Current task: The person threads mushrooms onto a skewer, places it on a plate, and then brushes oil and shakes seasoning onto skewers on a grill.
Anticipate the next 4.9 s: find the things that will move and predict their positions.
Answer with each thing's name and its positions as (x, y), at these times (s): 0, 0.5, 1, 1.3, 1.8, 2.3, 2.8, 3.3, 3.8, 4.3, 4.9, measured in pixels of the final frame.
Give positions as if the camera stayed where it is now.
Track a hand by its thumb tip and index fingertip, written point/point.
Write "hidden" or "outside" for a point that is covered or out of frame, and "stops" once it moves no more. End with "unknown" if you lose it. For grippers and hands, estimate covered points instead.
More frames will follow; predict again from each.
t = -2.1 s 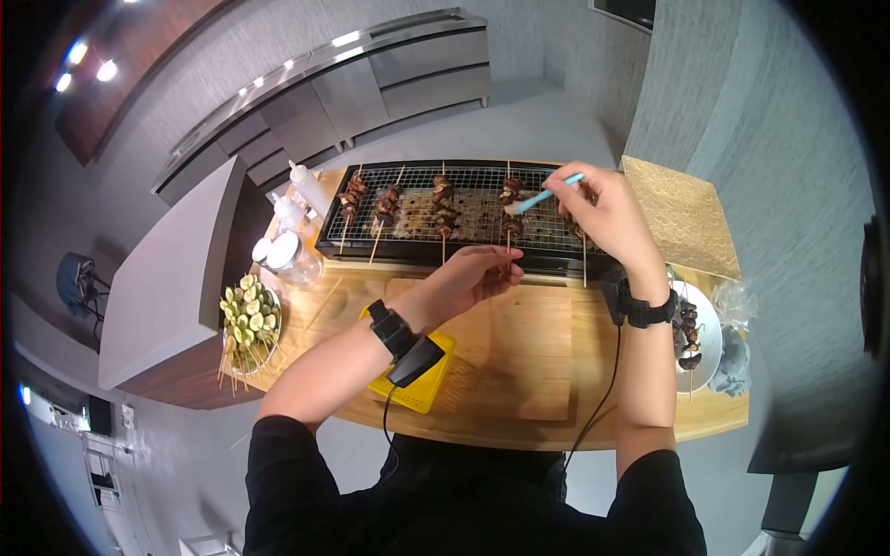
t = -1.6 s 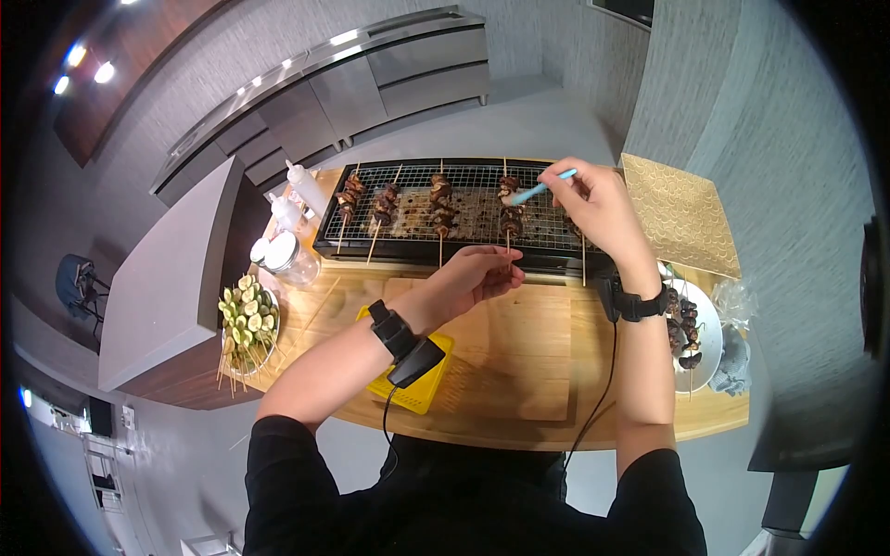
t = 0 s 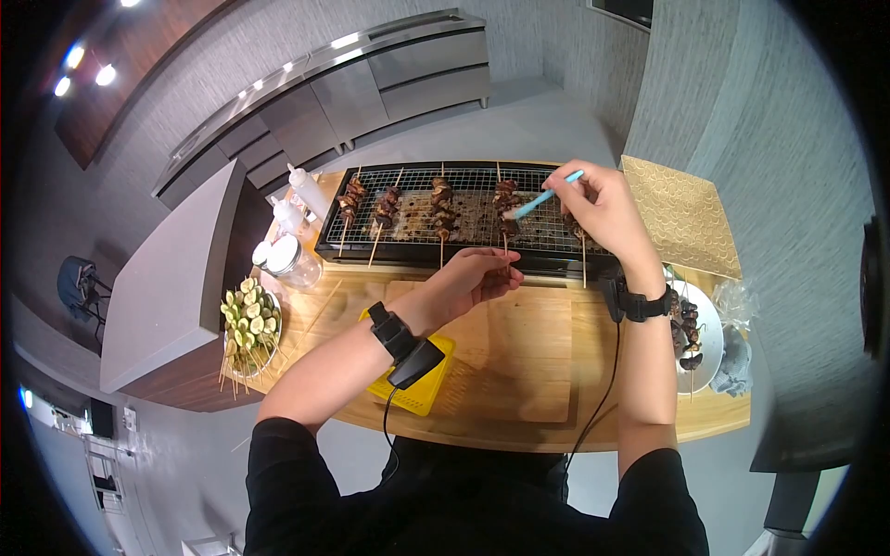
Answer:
light blue basting brush: (545, 196) (544, 183) (536, 184) (531, 181) (544, 175) (552, 170) (542, 191) (539, 209) (539, 191) (539, 177) (538, 192)
right hand: (554, 185)/(555, 191) (555, 176)/(555, 179) (546, 178)/(548, 176) (539, 181)/(540, 176) (554, 170)/(555, 169) (565, 163)/(563, 164) (554, 183)/(555, 185) (549, 194)/(549, 197) (553, 180)/(551, 182) (548, 176)/(550, 175) (547, 180)/(548, 183)

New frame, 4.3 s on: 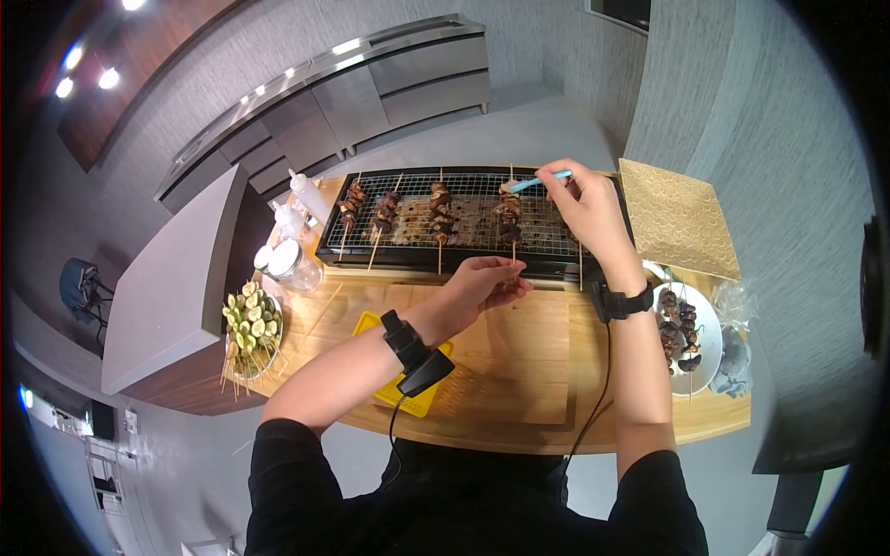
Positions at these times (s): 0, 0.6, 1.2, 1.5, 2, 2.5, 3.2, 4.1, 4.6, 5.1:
light blue basting brush: (535, 181) (533, 195) (541, 209) (551, 192) (564, 183) (598, 174) (618, 187) (591, 195) (589, 185) (586, 182)
mushroom skewer: (580, 254) (580, 254) (580, 254) (580, 254) (580, 254) (580, 254) (581, 214) (559, 215) stops
left hand: (517, 263)/(522, 268) (520, 264)/(527, 270) (521, 265)/(528, 269) (514, 263)/(522, 266) (506, 266)/(518, 270) (541, 300)/(554, 306) (588, 269)/(593, 266) (571, 272)/(579, 270) stops
right hand: (544, 180)/(546, 179) (543, 184)/(544, 186) (552, 189)/(552, 196) (560, 177)/(561, 185) (575, 167)/(576, 175) (613, 158)/(610, 167) (631, 170)/(633, 179) (598, 184)/(599, 191) (596, 173)/(599, 179) (593, 169)/(596, 171)

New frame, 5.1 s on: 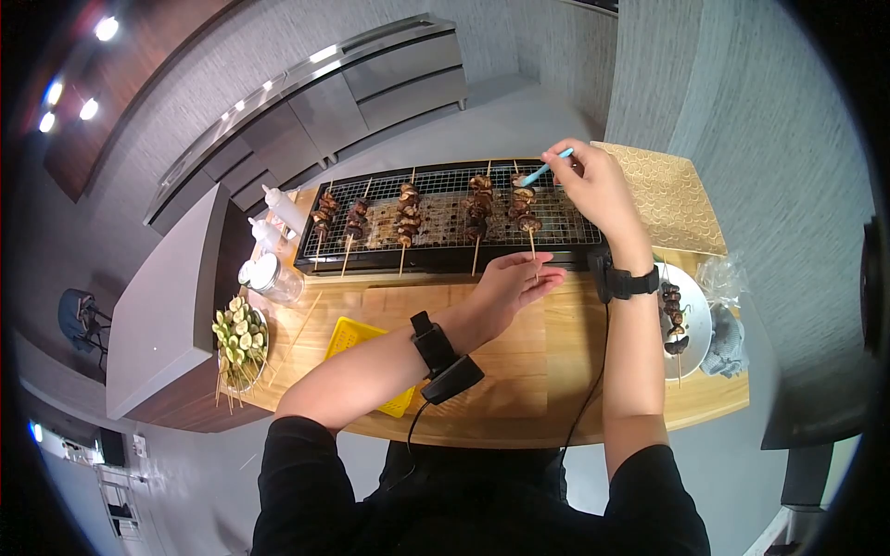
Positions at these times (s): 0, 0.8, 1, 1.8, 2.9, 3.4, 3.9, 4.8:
light blue basting brush: (544, 168) (550, 177) (550, 187) (547, 173) (549, 182) (551, 188) (559, 171) (538, 162)
right hand: (550, 154)/(554, 156) (555, 155)/(561, 165) (558, 165)/(558, 171) (553, 151)/(561, 159) (551, 156)/(558, 168) (553, 163)/(560, 178) (563, 150)/(569, 162) (546, 160)/(548, 159)

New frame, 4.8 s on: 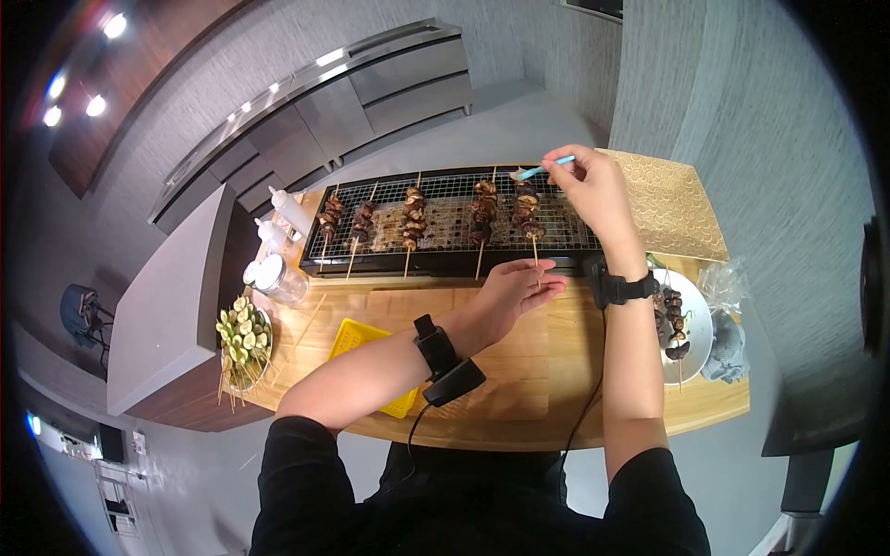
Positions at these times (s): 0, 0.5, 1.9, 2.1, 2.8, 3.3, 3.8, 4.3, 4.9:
light blue basting brush: (542, 168) (557, 167) (568, 168) (553, 183) (552, 169) (555, 179) (554, 193) (560, 182) (554, 171)
right hand: (550, 166)/(552, 165) (566, 157)/(569, 161) (574, 152)/(579, 160) (557, 167)/(562, 171) (555, 157)/(562, 161) (558, 162)/(567, 169) (555, 173)/(566, 182) (562, 164)/(572, 174) (556, 156)/(564, 162)

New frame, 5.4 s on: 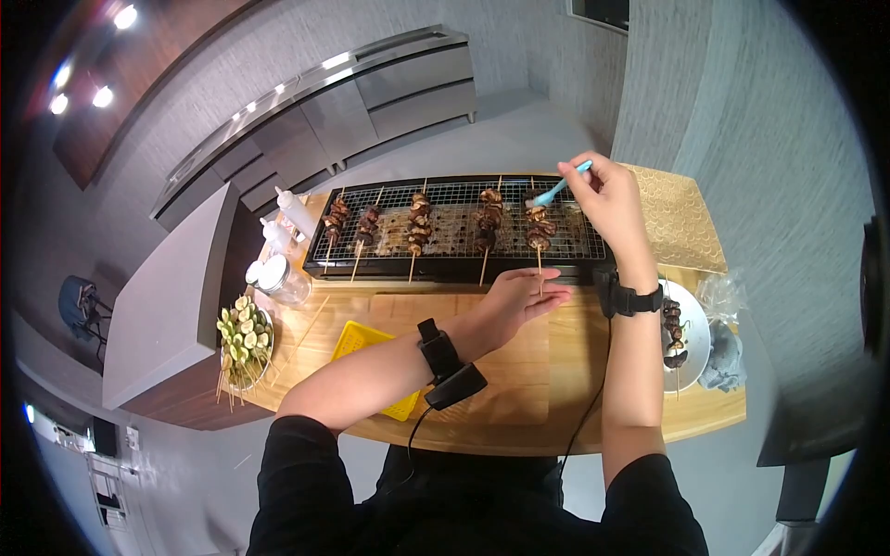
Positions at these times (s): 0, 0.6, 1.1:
light blue basting brush: (560, 186) (571, 179) (536, 166)
left hand: (542, 280)/(555, 276) (547, 287)/(556, 293) (374, 295)/(385, 304)
right hand: (564, 170)/(572, 177) (580, 158)/(585, 170) (570, 147)/(559, 150)

